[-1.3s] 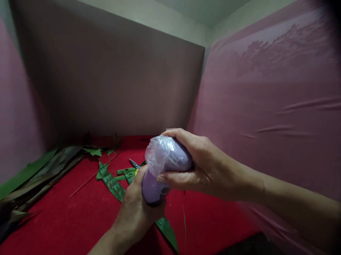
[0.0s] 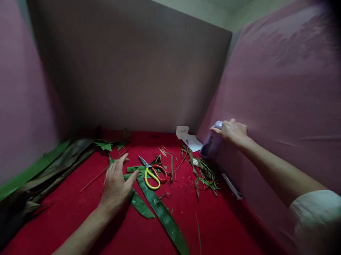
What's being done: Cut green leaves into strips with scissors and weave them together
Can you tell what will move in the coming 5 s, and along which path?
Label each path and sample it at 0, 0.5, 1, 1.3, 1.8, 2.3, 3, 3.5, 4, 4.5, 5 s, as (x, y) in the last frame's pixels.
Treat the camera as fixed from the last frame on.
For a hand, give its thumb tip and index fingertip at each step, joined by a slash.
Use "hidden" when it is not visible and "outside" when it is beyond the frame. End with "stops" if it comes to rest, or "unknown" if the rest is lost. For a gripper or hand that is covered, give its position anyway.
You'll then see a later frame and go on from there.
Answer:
yellow and red handled scissors: (152, 174) (152, 174) (152, 174) (152, 174) (152, 174) (148, 171) (175, 166) (183, 163) stops
woven leaf strip piece: (157, 161) (157, 161) (157, 161) (157, 161) (157, 161) (157, 161) (157, 161) (157, 161) (157, 161) (157, 161) (167, 161)
left hand: (137, 169)/(129, 154) (134, 168)/(126, 156) (132, 168)/(125, 156) (129, 167)/(122, 156) (118, 164)/(117, 156) (117, 163)/(115, 156) (99, 156)/(95, 151) (93, 155)/(88, 151) (107, 158)/(103, 153) (127, 166)/(126, 161) (133, 169)/(134, 164)
right hand: (210, 128)/(223, 127) (210, 129)/(222, 123) (211, 126)/(223, 123) (210, 127)/(222, 125) (179, 156)/(178, 156) (159, 174)/(157, 170) (176, 169)/(173, 170) unknown

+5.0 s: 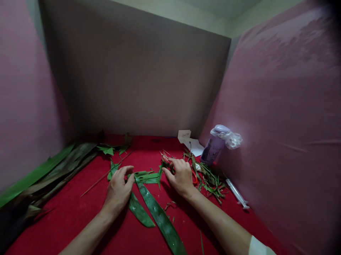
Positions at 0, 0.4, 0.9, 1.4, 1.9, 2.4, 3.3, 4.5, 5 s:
woven leaf strip piece: (166, 166) (168, 166) (171, 170) (163, 175) (156, 178) (155, 181) (164, 182) (170, 176) (170, 176)
left hand: (134, 174)/(135, 169) (135, 174)/(136, 170) (157, 166)/(158, 171) (160, 178)/(156, 175) (155, 175)/(153, 173) (156, 178)/(157, 178) (161, 182)/(157, 180) (161, 185)/(161, 176) (162, 184)/(162, 176)
right hand: (169, 167)/(169, 163) (175, 162)/(173, 163) (179, 166)/(176, 167) (173, 184)/(168, 179) (173, 191)/(166, 187) (170, 192)/(165, 179) (171, 188)/(165, 177) (176, 176)/(173, 175) (175, 175)/(173, 176)

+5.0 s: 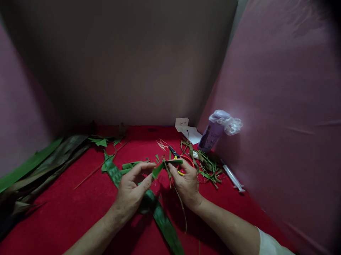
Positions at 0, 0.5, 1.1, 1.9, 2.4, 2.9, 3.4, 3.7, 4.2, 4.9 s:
woven leaf strip piece: (164, 166) (164, 166) (162, 168) (161, 169) (160, 171) (159, 172) (160, 175) (159, 172) (157, 176) (156, 173)
left hand: (155, 175)/(155, 167) (154, 177)/(158, 171) (154, 176)/(156, 169) (152, 177)/(156, 169) (151, 176)/(155, 170) (151, 177)/(151, 181) (152, 185)/(159, 182) (146, 179)/(152, 178) (156, 175)/(158, 176) (156, 175)/(161, 174)
right hand: (170, 164)/(168, 165) (170, 165)/(168, 166) (168, 167)/(166, 168) (166, 170)/(164, 171) (166, 172)/(162, 172) (165, 175)/(161, 174) (163, 175)/(160, 174) (167, 176)/(162, 170) (164, 183)/(158, 177) (163, 181)/(155, 174)

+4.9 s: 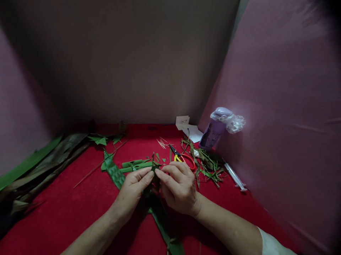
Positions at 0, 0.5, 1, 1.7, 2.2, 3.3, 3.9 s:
left hand: (156, 174)/(161, 173) (154, 169)/(153, 173) (154, 169)/(154, 175) (157, 173)/(157, 174) (157, 170)/(154, 180) (157, 173)/(155, 181) (158, 176)/(159, 177)
right hand: (163, 181)/(155, 173) (164, 178)/(162, 171) (159, 179)/(160, 173) (161, 179)/(160, 182) (161, 179)/(160, 183) (183, 159)/(169, 162) (166, 172)/(166, 175)

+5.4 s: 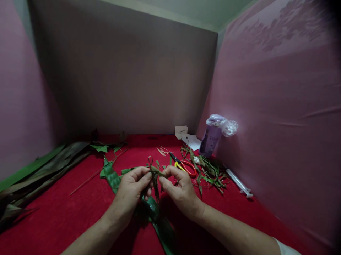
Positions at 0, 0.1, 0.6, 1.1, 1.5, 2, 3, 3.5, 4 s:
woven leaf strip piece: (155, 176) (155, 176) (154, 175) (154, 177) (154, 178) (155, 179) (154, 186) (104, 162) (82, 170)
left hand: (156, 174)/(155, 178) (156, 174)/(155, 178) (153, 172)/(152, 180) (154, 173)/(151, 182) (156, 175)/(153, 182) (157, 177)/(158, 182) (158, 173)/(153, 186) (112, 150)/(113, 153) (92, 159)/(86, 166)
right hand: (162, 177)/(166, 185) (163, 178)/(166, 185) (162, 175)/(164, 183) (163, 176)/(167, 188) (162, 175)/(164, 183) (160, 177)/(161, 178) (162, 175)/(161, 180) (154, 193)/(157, 196) (154, 198)/(157, 199)

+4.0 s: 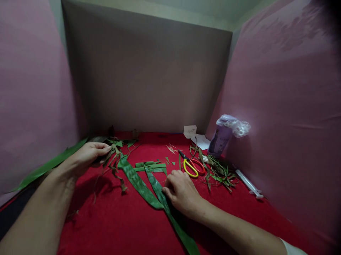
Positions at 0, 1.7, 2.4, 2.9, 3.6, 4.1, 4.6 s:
woven leaf strip piece: (111, 157) (104, 171) stops
long green leaf: (141, 186) (172, 212) (171, 209) (176, 221) (171, 186) (163, 182) (165, 183)
long green leaf: (172, 214) (172, 214) (173, 220) (179, 232) (173, 197) (165, 191) (168, 191)
right hand: (165, 189)/(168, 190) (185, 220)/(188, 216) (177, 212)/(180, 216) (173, 211)/(177, 206) (171, 182)/(179, 183) (161, 174)/(169, 178) (164, 187)/(172, 187)

